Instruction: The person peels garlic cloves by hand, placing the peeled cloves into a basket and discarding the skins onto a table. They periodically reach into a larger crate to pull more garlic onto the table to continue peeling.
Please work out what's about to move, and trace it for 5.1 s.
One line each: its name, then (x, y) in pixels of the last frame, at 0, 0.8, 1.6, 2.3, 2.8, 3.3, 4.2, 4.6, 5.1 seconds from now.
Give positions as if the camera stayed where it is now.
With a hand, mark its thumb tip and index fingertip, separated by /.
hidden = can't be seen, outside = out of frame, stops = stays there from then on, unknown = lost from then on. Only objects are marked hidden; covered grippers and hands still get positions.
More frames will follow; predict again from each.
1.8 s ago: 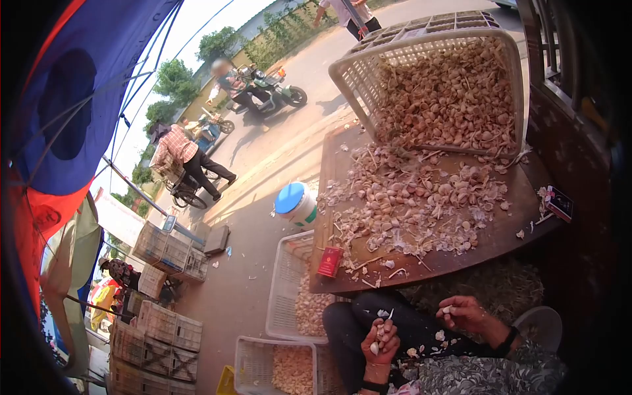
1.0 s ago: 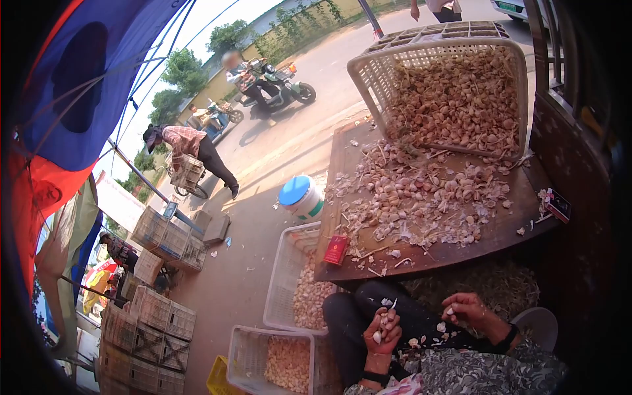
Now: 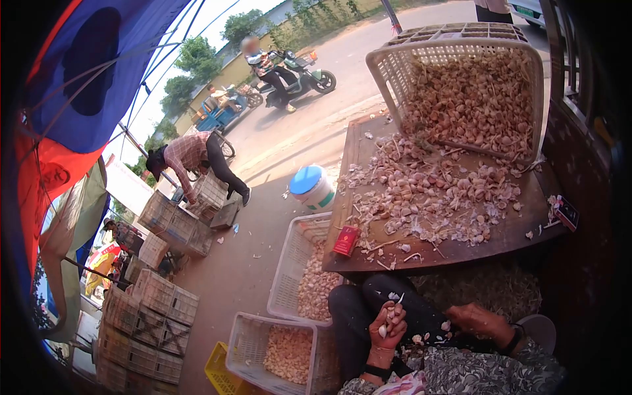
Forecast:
handful of garlic cloves: (391, 318) (390, 319) (391, 323) (393, 324) (409, 320) (410, 313) (409, 317) stops
pale garlic clove: (445, 325) (446, 326) hidden hidden (420, 301) hidden hidden hidden hidden
left hand: (384, 310)/(391, 304) (383, 309)/(391, 303) (383, 312)/(392, 306) (385, 310)/(394, 306) (404, 301)/(418, 296) (405, 299)/(417, 296) (406, 304)/(419, 301) stops
right hand: (462, 328)/(454, 315) (448, 317)/(446, 313) unknown

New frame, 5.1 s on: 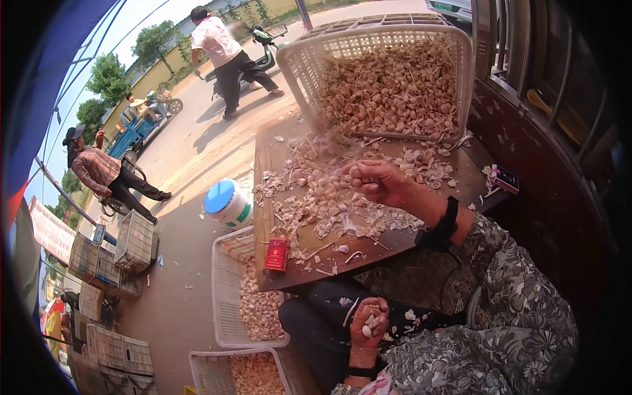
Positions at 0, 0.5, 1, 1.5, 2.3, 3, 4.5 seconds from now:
handful of garlic cloves: (371, 322) (375, 322) (377, 326) (380, 326) (368, 332) (387, 326) (379, 331)
pinkish garlic clove: (355, 182) hidden hidden hidden (403, 320) (395, 303) hidden
left hand: (363, 309)/(374, 302) (367, 308)/(376, 298) (370, 313)/(379, 303) (371, 313)/(380, 304) (355, 320)/(367, 311) (381, 307)/(388, 297) (373, 313)/(380, 312)
right hand: (360, 166)/(352, 170) outside unknown

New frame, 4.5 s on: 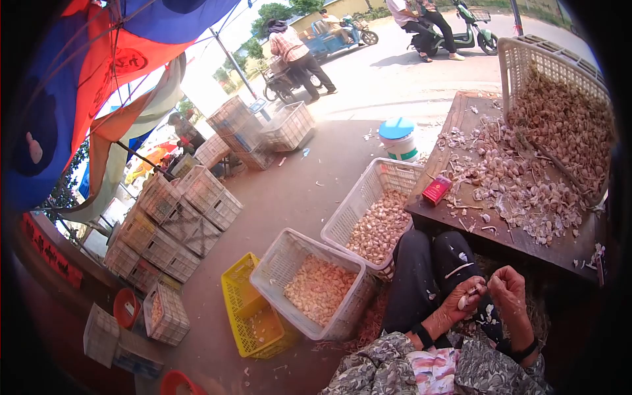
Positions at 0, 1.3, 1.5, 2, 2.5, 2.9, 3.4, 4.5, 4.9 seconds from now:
pinkish garlic clove: hidden (513, 275) (499, 281) (483, 298) (479, 293) (477, 291) (541, 260) hidden hidden
left hand: (476, 279)/(479, 282) (372, 237)/(379, 232) (428, 261)/(432, 251) (480, 295)/(484, 291) (474, 295)/(476, 291) (468, 296)/(472, 291) (463, 286)/(470, 287) stops
right hand: (492, 280)/(494, 282) (512, 281)/(512, 271) (496, 288)/(501, 280) (484, 305)/(487, 296) (480, 302)/(485, 292) (475, 299)/(483, 289) (544, 268)/(535, 259) unknown

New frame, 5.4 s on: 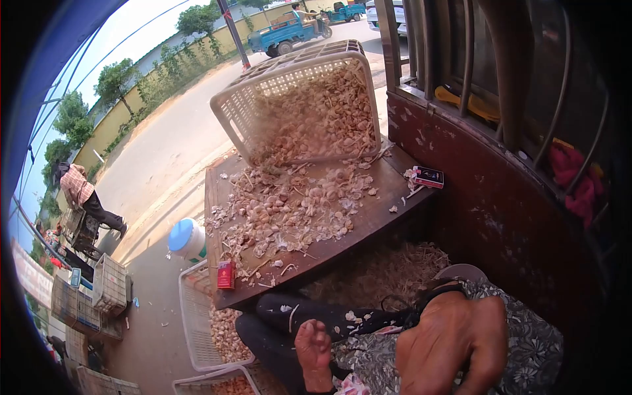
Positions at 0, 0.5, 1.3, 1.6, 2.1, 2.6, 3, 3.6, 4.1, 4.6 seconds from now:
garlic piece with dry stem: hidden hidden hidden hidden hidden (337, 184) (308, 275) (311, 301) (318, 300) (325, 299)
small handful of garlic cloves: hidden hidden (300, 309) (302, 310) (301, 310) (303, 308) hidden hidden hidden (320, 313)
left hand: (307, 327)/(312, 323) (285, 303)/(303, 296) (290, 299)/(303, 297) (291, 299)/(304, 297) (290, 298)/(304, 297) (292, 297)/(306, 295) (301, 295)/(314, 292) (306, 300)/(316, 301) stops
right hand: outside (309, 312)/(302, 301) (323, 182)/(323, 180) (310, 195)/(309, 191) (334, 158)/(336, 164) (337, 186)/(332, 183) (312, 274)/(311, 269) (311, 304)/(308, 297) (312, 305)/(314, 300) (319, 283)/(321, 289)

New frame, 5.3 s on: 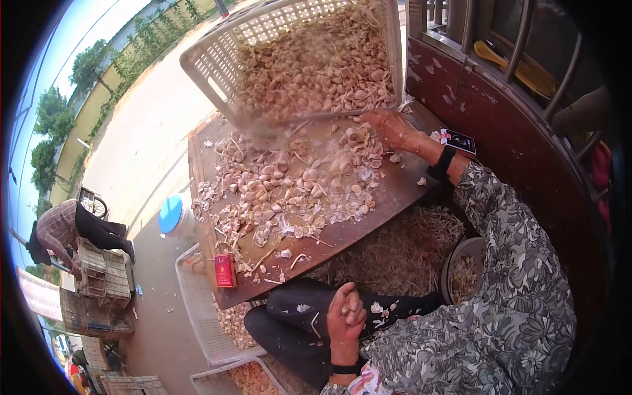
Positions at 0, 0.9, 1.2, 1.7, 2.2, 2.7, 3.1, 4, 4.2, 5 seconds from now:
right hand: (377, 127)/(364, 120) (370, 130)/(365, 124) (375, 114)/(373, 116) (357, 129)/(357, 122) (333, 124)/(335, 120) (336, 123)/(340, 126) (339, 138)/(338, 133) (330, 133)/(330, 137) (341, 187)/(333, 183) (381, 307)/(356, 290)

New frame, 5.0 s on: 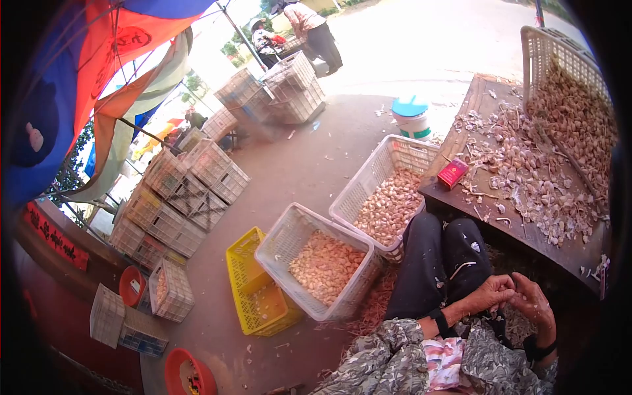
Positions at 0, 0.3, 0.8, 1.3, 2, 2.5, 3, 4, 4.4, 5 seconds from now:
small handful of garlic cloves: hidden hidden hidden (494, 292) (495, 292) (493, 290) (492, 289) (490, 283) (491, 283) (480, 290)
left hand: (513, 291)/(512, 292) (512, 292)/(511, 296) (506, 274)/(506, 286) (502, 269)/(506, 280) (504, 273)/(501, 285) (508, 280)/(513, 282) (492, 262)/(505, 274) (486, 255)/(510, 262) (483, 255)/(507, 263) (479, 256)/(497, 267)
right hand: (511, 303)/(515, 276) (512, 305)/(516, 278) (506, 293)/(511, 280) (509, 275)/(510, 274) (526, 278)/(525, 282) (549, 270)/(541, 281) (511, 265)/(511, 275) (516, 282)/(516, 276) (508, 281)/(508, 274) (488, 290)/(484, 280)

